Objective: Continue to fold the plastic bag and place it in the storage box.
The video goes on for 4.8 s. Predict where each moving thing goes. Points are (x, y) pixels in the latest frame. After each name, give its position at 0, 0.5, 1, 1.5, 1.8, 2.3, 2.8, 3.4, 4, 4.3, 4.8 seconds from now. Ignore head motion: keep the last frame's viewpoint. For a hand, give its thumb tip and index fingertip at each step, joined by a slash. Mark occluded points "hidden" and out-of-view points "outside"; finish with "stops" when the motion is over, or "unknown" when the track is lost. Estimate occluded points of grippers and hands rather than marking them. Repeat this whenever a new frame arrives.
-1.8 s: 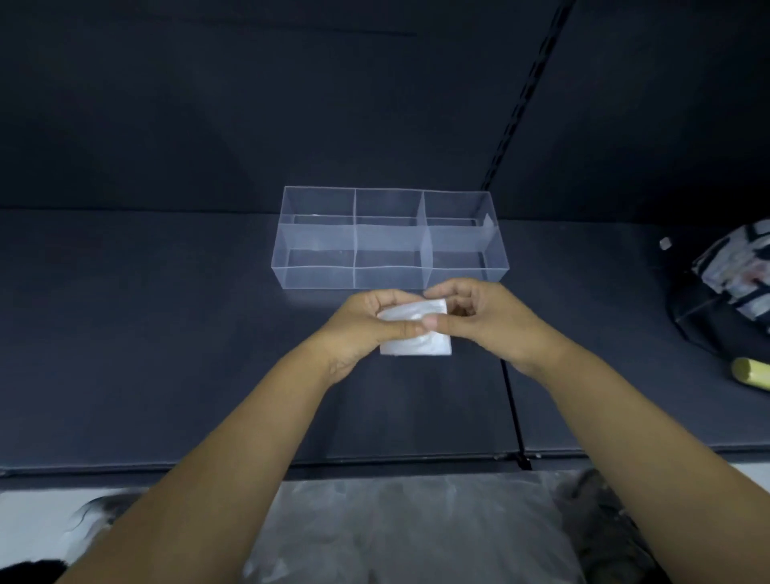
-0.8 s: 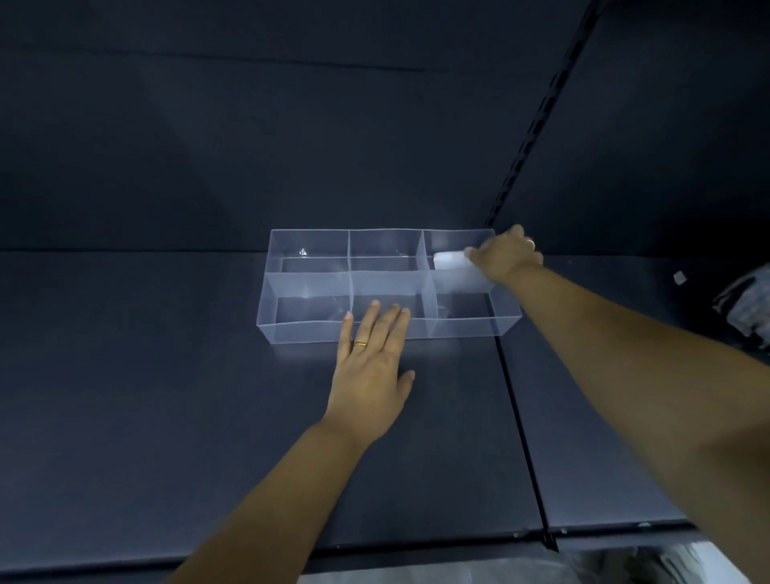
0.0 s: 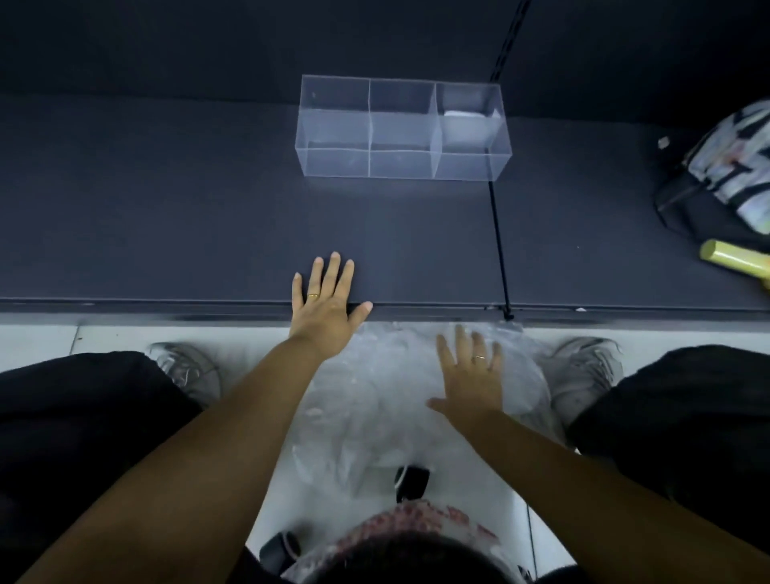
translucent plastic bag: (481, 367) (486, 351) (520, 283) (473, 272) (467, 273) (451, 262) (473, 276) (423, 302) (443, 286) (429, 280) (369, 247)
left hand: (365, 301)/(345, 260) (419, 266)/(410, 257) (401, 380)/(392, 326) (414, 246)/(413, 247) (375, 231)/(392, 239) (419, 205)/(408, 198) (461, 288)/(456, 287) (381, 214)/(377, 232) (351, 250)/(346, 257) (433, 184)/(433, 188) (308, 187)/(306, 198)
right hand: (425, 393)/(442, 332) (455, 291)/(452, 295) (560, 221)/(556, 210) (572, 247)/(572, 236) (595, 246)/(587, 252) (487, 226)/(472, 229) (533, 226)/(479, 231) (494, 240)/(482, 206) (502, 225)/(504, 244) (440, 205)/(446, 230) (506, 208)/(497, 219)

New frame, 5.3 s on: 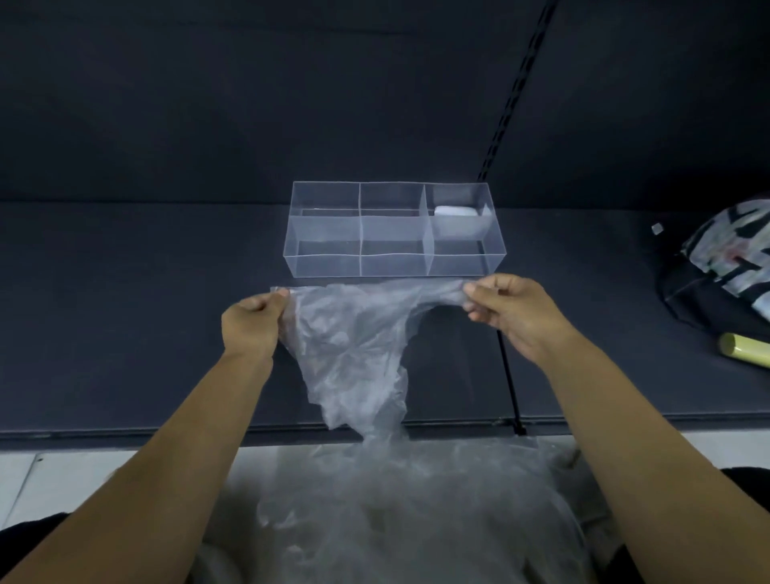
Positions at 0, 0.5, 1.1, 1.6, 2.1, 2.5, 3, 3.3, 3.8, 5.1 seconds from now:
translucent plastic bag: (359, 341) (348, 323) (346, 320) (377, 336) (387, 348) (390, 357) (399, 355) (394, 355) (395, 353) (381, 364)
left hand: (283, 292)/(285, 299) (267, 282)/(275, 296) (323, 359)/(327, 370) (281, 359)/(283, 367) (306, 416)/(299, 406) (313, 409)/(310, 414) (339, 359)/(332, 323) (355, 367)/(334, 325) (364, 329)/(341, 291) (295, 379)/(293, 376)
right hand: (464, 290)/(465, 297) (503, 273)/(504, 286) (415, 361)/(433, 349) (498, 342)/(486, 366) (523, 387)/(526, 368) (520, 396)/(541, 376) (380, 373)/(377, 337) (396, 371)/(415, 330) (389, 316)/(411, 282) (497, 360)/(487, 377)

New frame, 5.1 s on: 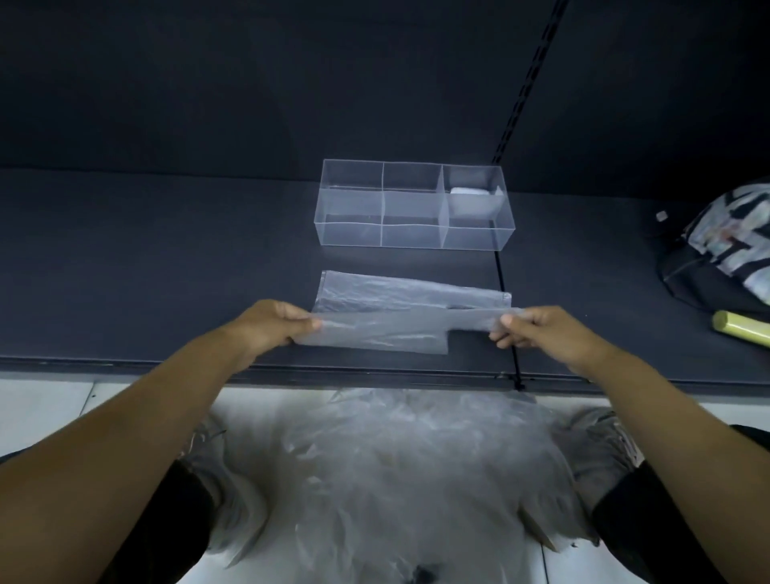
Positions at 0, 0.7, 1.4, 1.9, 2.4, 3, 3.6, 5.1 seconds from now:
translucent plastic bag: (397, 315) (409, 306) (404, 305) (404, 305) (398, 304) (409, 316) (406, 315) (421, 312)
left hand: (322, 324)/(320, 321) (349, 273)/(347, 267) (382, 325)/(365, 280) (365, 330)/(324, 282) (399, 341)/(383, 300) (390, 337)/(390, 343) (322, 309)/(321, 310) (393, 348)/(368, 308)
right hand: (501, 318)/(492, 333) (498, 294)/(506, 314) (370, 297)/(380, 271) (461, 301)/(475, 280) (452, 331)/(447, 338) (429, 337)/(423, 335) (444, 303)/(447, 316) (519, 301)/(517, 303)

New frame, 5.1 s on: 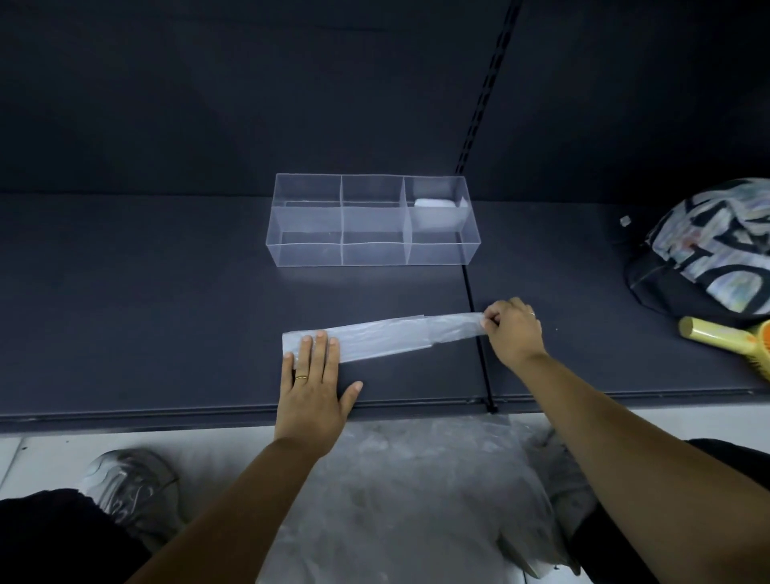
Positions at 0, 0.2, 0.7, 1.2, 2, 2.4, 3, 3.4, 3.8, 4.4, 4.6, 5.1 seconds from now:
translucent plastic bag: (387, 336) (390, 337) (383, 355) (360, 341) (351, 356) (351, 359) (345, 341) (343, 344) (347, 342) (363, 345) (382, 312) (440, 185)
left hand: (355, 382)/(329, 336) (350, 378)/(331, 332) (427, 411)/(408, 349) (371, 343)/(384, 352) (380, 413)/(368, 368) (377, 414)/(366, 363) (340, 342)/(338, 366) (309, 327)/(305, 320) (350, 360)/(333, 318) (359, 332)/(323, 305) (387, 304)/(386, 300) (394, 259)/(379, 226)
right hand: (489, 317)/(487, 319) (493, 321)/(489, 333) (464, 381)/(465, 371) (400, 382)/(394, 352) (384, 381)/(397, 373) (380, 382)/(393, 375) (365, 364)/(364, 336) (359, 348)/(363, 345) (360, 341)/(366, 336) (367, 339)/(375, 323) (388, 306)/(390, 292) (448, 176)/(457, 183)

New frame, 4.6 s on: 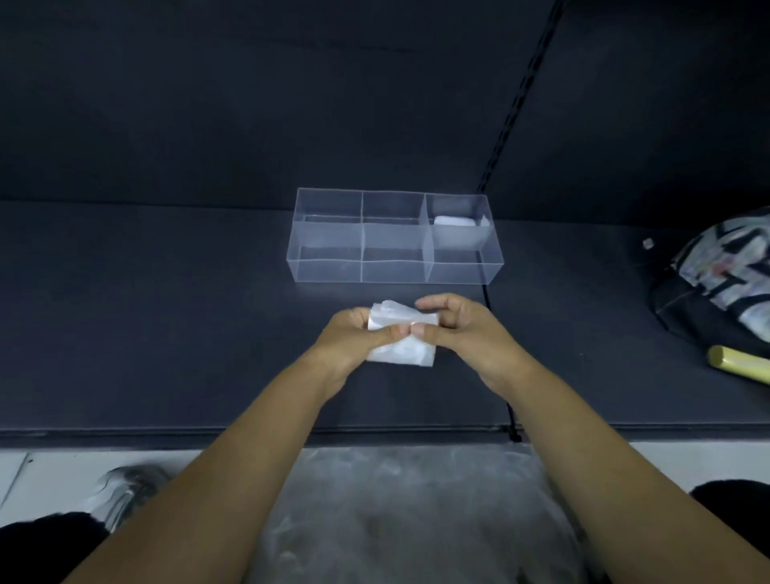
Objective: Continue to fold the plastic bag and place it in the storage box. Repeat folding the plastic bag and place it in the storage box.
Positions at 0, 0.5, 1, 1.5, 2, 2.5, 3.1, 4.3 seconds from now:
translucent plastic bag: (403, 335) (460, 204) (452, 225) (456, 232) stops
translucent plastic bag: hidden hidden hidden hidden (410, 572) (411, 458) (370, 468) (400, 447)
left hand: (411, 328)/(409, 323) (415, 279)/(400, 245) (414, 293)/(398, 250) (381, 340)/(366, 299) (351, 426)/(325, 379) (362, 409)/(381, 407) (325, 400)/(344, 419) (320, 358)/(322, 385)
right hand: (412, 330)/(413, 315) (470, 196)/(478, 203) (477, 215)/(482, 211) (463, 252)/(461, 255) outside/(404, 572) (418, 413)/(430, 441) (438, 513)/(424, 389) (499, 402)/(486, 409)

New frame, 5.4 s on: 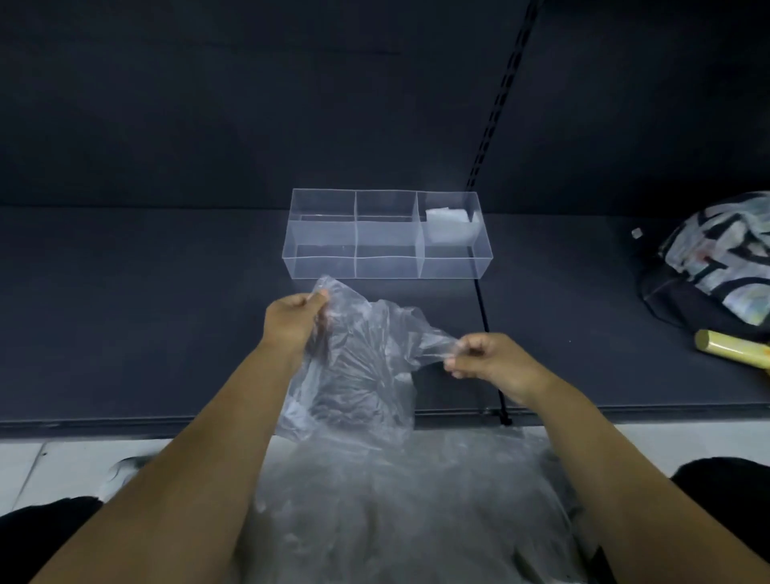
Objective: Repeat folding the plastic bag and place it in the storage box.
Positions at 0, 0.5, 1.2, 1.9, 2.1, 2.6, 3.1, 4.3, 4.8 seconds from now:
translucent plastic bag: (359, 361) (362, 349) (369, 364) (360, 357) (362, 351) (364, 354) (364, 360) (365, 362) (361, 339)
left hand: (324, 289)/(326, 306) (282, 285)/(286, 303) (317, 400)/(312, 419) (294, 408)/(291, 407) (307, 410)/(303, 410) (312, 408)/(305, 415) (283, 386)/(286, 361) (302, 433)/(313, 430) (287, 329)/(283, 330)
right hand: (443, 366)/(450, 365) (500, 288)/(505, 276) (464, 394)/(484, 412) (479, 413)/(489, 411) (488, 367)/(500, 385) (489, 368)/(490, 369) (406, 374)/(405, 341) (401, 430)/(402, 423) (460, 322)/(462, 331)

